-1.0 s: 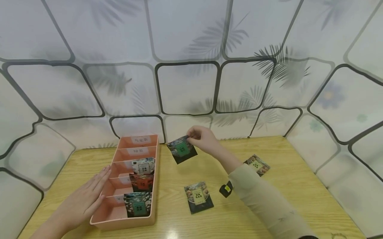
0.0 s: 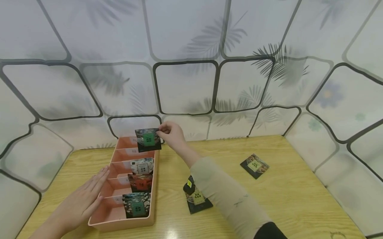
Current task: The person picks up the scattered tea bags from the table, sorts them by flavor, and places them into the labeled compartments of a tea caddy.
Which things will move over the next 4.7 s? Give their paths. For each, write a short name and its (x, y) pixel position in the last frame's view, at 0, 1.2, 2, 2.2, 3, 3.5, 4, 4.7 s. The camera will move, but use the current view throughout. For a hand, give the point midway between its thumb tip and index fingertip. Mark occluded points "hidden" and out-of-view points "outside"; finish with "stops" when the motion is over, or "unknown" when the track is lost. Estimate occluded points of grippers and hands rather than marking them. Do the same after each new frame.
dark tea bag with green label: (148, 139) (144, 151) stops
right hand: (158, 131) (152, 145) (152, 148) (153, 148) (165, 141) (170, 146) (177, 160) (193, 173)

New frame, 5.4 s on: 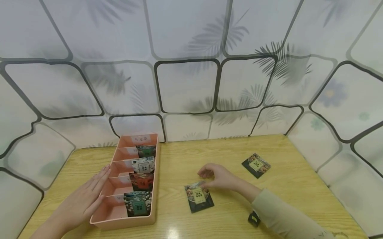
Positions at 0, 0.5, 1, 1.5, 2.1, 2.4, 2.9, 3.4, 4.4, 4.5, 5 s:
dark tea bag with yellow label: (199, 197) (199, 197) (200, 195) (200, 195) (199, 190) (198, 185) (193, 170) (184, 158) (165, 137) (164, 135) (155, 130)
right hand: (199, 181) (200, 185) (199, 188) (200, 189) (200, 182) (199, 176) (196, 163) (187, 152) (169, 130) (168, 128) (160, 124)

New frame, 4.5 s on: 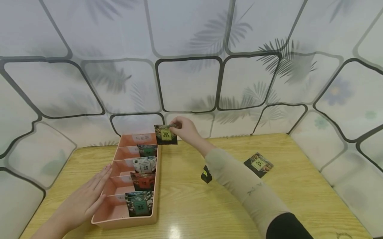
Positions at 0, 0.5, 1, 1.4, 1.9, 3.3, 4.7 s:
dark tea bag with yellow label: (166, 135) (157, 129) (150, 132) (145, 133) (146, 142) stops
right hand: (170, 127) (161, 123) (155, 126) (151, 128) (152, 138) (156, 135) (193, 128)

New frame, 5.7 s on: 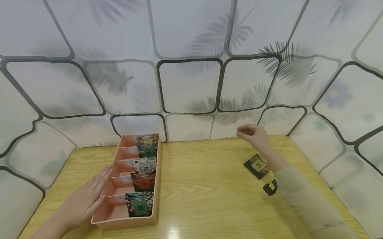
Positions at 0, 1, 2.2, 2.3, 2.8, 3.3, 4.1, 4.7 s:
dark tea bag with yellow label: (258, 166) (258, 166) (258, 166) (258, 166) (259, 165) (259, 164) (258, 159) (249, 153)
right hand: (237, 131) (264, 146) (266, 161) (264, 161) (262, 164) (263, 164) (265, 156) (253, 147)

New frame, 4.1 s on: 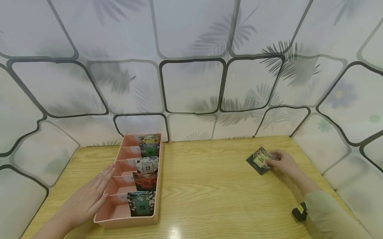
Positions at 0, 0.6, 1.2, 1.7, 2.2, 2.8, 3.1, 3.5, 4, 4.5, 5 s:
dark tea bag with yellow label: (261, 160) (252, 154) (230, 147) (212, 143) (197, 142) (182, 140) (174, 136) (165, 133) (154, 132) (150, 135) (149, 140)
right hand: (267, 157) (255, 148) (233, 141) (216, 137) (200, 136) (184, 132) (175, 129) (167, 127) (158, 126) (154, 130) (154, 137)

